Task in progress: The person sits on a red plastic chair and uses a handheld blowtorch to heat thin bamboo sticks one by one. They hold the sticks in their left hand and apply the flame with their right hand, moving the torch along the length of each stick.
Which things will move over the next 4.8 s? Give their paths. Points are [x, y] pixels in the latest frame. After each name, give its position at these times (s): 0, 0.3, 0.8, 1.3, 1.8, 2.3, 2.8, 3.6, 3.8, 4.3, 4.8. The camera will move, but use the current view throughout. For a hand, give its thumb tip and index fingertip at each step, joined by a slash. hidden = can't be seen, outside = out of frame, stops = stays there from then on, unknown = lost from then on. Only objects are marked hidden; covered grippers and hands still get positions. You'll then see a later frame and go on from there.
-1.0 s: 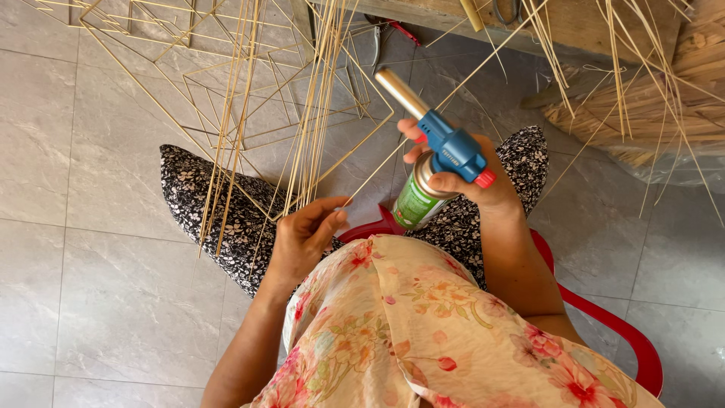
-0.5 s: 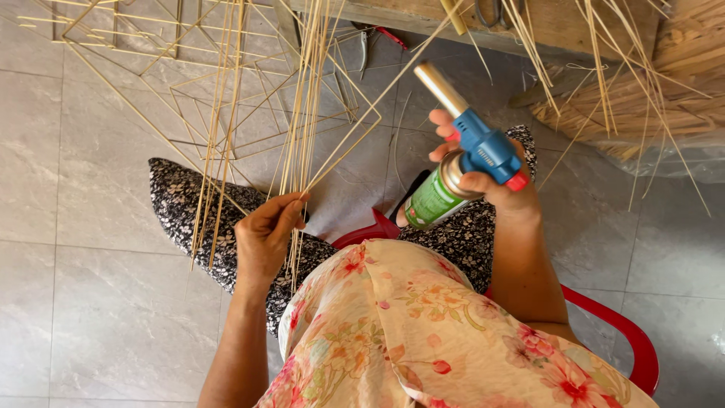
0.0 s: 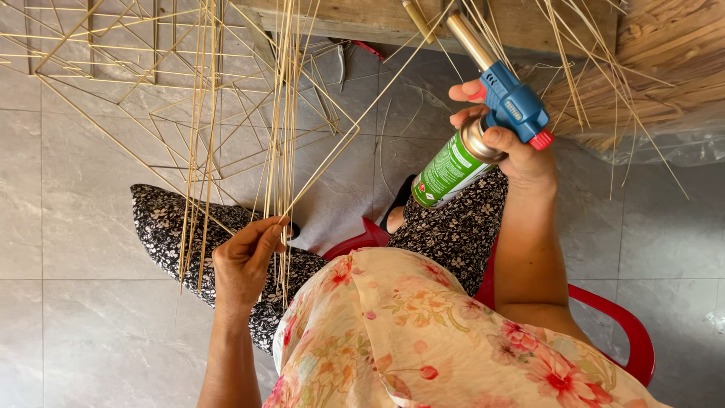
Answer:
blue blowtorch on green gas canister: [493, 127] [500, 120] [478, 144] [451, 172] [443, 180] [490, 129] [475, 142] [423, 197] [416, 204] [451, 164] [387, 193]
long thin bamboo stick: [356, 126] [356, 127] [354, 127] [352, 127] [349, 126] [353, 129] [348, 128] [348, 128] [347, 127] [348, 130] [381, 126]
left hand: [279, 229]/[281, 217] [279, 230]/[282, 219] [279, 230]/[281, 218] [278, 230]/[282, 219] [278, 227]/[281, 217] [278, 231]/[282, 220] [279, 228]/[281, 217] [289, 214]/[293, 205] [291, 212]/[295, 203] [291, 216]/[294, 207] [331, 193]/[334, 186]
right hand: [488, 136]/[476, 87] [496, 125]/[484, 78] [475, 154]/[455, 108] [448, 189]/[425, 145] [440, 199]/[416, 155] [488, 137]/[469, 91] [477, 153]/[455, 109] [422, 220]/[396, 182] [415, 229]/[387, 194] [450, 179]/[429, 136] [386, 212]/[360, 163]

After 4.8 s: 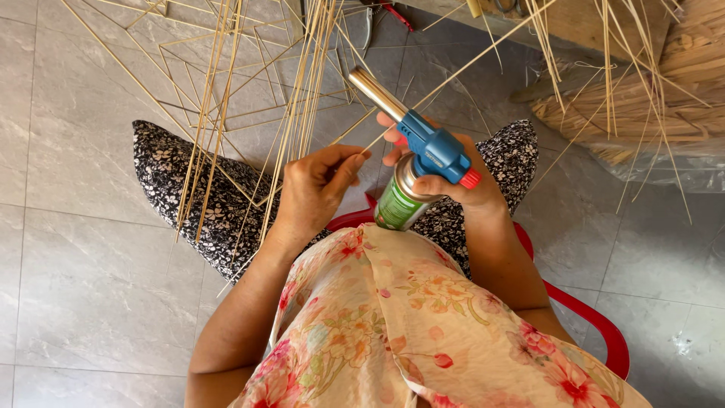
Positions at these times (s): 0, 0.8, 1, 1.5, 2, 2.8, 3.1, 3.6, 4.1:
blue blowtorch on green gas canister: [424, 170] [445, 184] [442, 187] [478, 157] [422, 173] [444, 173] [436, 184] [473, 152] [475, 144]
long thin bamboo stick: [428, 96] [378, 81] [387, 81] [390, 88] [417, 96] [367, 78] [383, 81] stops
left hand: [359, 159]/[363, 153] [322, 150]/[327, 147] [325, 152]/[331, 147] [325, 161]/[330, 155] [359, 153]/[365, 145] [318, 151]/[323, 143] stops
right hand: [419, 189]/[399, 132] [436, 207]/[414, 158] [434, 211]/[412, 162] [476, 174]/[461, 125] [419, 195]/[397, 143] [437, 196]/[417, 143] [430, 206]/[411, 160] [466, 165]/[450, 114] [471, 155]/[455, 106]

